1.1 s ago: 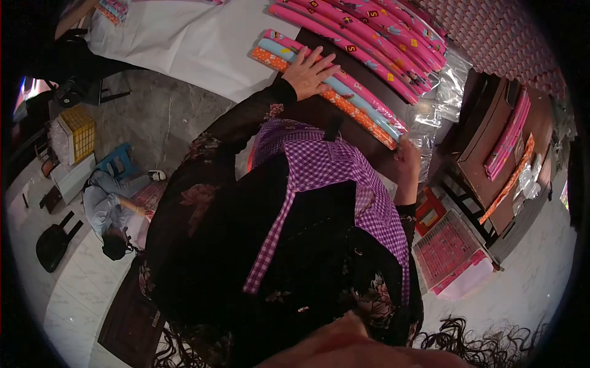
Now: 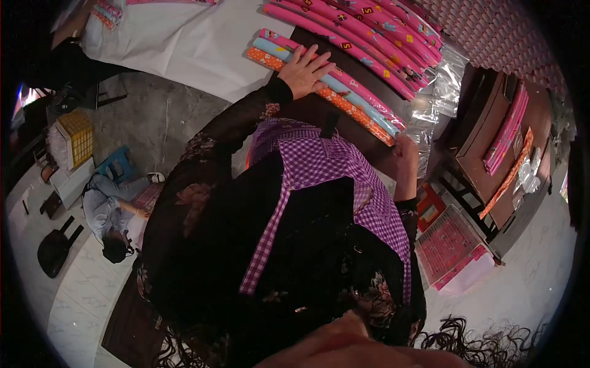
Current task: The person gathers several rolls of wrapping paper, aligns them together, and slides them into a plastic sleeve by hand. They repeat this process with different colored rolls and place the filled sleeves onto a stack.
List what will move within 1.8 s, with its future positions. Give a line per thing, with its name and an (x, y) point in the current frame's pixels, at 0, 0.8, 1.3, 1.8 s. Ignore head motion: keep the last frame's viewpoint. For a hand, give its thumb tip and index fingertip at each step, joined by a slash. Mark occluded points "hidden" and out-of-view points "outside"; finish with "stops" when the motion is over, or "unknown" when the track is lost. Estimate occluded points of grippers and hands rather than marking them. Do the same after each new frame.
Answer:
right hand: (400, 133)/(401, 137) (390, 147)/(390, 147) (389, 143)/(389, 143) (419, 151)/(414, 153)

